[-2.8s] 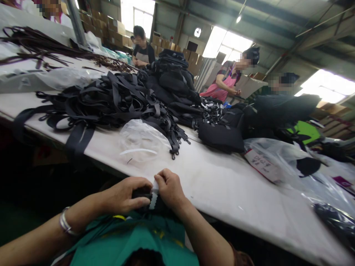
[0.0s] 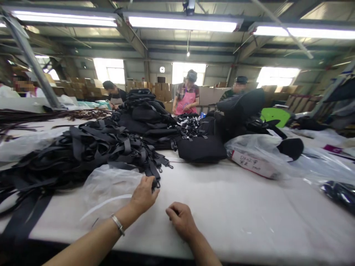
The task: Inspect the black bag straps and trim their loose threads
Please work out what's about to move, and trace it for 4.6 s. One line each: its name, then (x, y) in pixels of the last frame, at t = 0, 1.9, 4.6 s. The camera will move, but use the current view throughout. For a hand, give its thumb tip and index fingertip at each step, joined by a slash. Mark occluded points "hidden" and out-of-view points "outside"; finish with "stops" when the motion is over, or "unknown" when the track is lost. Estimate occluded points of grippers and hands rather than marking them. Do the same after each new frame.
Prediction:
left hand: (156, 190)/(156, 181) (120, 174)/(122, 177) outside/(82, 243)
right hand: (169, 210)/(170, 218) (164, 209)/(167, 216) (138, 217)/(138, 221)

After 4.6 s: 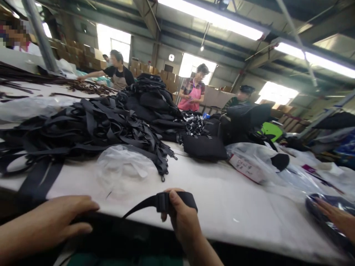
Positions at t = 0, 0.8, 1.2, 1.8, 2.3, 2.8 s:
black webbing strap with buckle: (169, 202) (139, 199) (144, 194) (140, 180) (158, 192) (157, 199)
left hand: (98, 225)/(109, 208) (148, 194)/(149, 202) (131, 224)/(131, 229) (134, 226)/(140, 227) (107, 238)/(118, 240) (100, 236)/(101, 249)
right hand: (172, 193)/(167, 196) (152, 204)/(150, 178) (159, 153)/(155, 153) (142, 141)/(138, 143) (206, 149)/(205, 147) (205, 164)/(204, 159)

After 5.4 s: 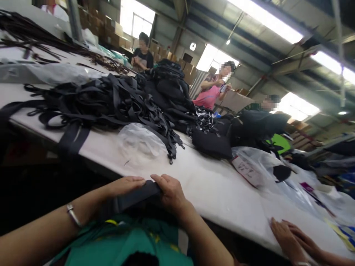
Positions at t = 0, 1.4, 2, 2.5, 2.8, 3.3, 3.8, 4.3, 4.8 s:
black webbing strap with buckle: (136, 196) (145, 183) (160, 184) (162, 185) (165, 185) (164, 181) (164, 186) (164, 192) (163, 187)
right hand: (160, 187)/(152, 175) (169, 186)/(170, 166) (169, 171)/(166, 170) (172, 172)/(168, 170) (173, 172)/(170, 169) (165, 179)/(168, 170) (172, 174)/(167, 175) (175, 171)/(174, 171) (169, 173)/(172, 170)

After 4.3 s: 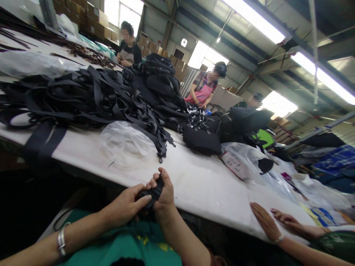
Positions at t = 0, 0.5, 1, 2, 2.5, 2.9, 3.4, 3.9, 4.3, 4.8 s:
black webbing strap with buckle: (151, 194) (150, 189) (145, 190) hidden hidden hidden (149, 177) (139, 178) (136, 175) (137, 175)
white plastic tie strip: hidden hidden hidden hidden (142, 168) (156, 164) (151, 182) (147, 185) (144, 181) (143, 180)
left hand: (152, 198)/(150, 195) (147, 193)/(149, 192) (149, 191)/(147, 194) unknown
right hand: (162, 171)/(161, 171) (156, 174)/(159, 170) (157, 174)/(157, 169) (140, 159)/(139, 152) (140, 171)/(143, 168) (155, 161)/(151, 167) (152, 173)/(150, 181) (148, 179)/(149, 183) (149, 184)/(151, 185) (148, 189)/(146, 186)

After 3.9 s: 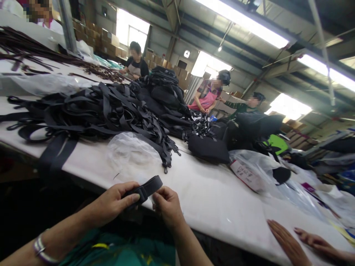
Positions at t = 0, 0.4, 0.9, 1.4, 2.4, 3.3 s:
black webbing strap with buckle: (143, 192) (140, 189) (141, 189) (144, 193) (143, 198) (142, 202)
left hand: (141, 196)/(144, 196) (139, 193)/(140, 196) (140, 193)/(139, 198) (141, 198)/(149, 190) (142, 202)/(143, 207) (142, 206)/(146, 206)
right hand: (152, 193)/(154, 197) (153, 198)/(155, 200) (152, 205)/(150, 200) (152, 193)/(148, 203) (154, 215)/(149, 203) (148, 199)/(145, 191)

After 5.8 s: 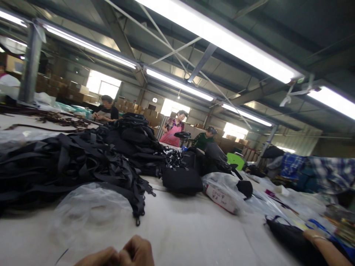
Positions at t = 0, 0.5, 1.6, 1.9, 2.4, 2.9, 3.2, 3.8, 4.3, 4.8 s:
white plastic tie strip: hidden outside outside outside (117, 261) outside (117, 263) (121, 258) outside (124, 259)

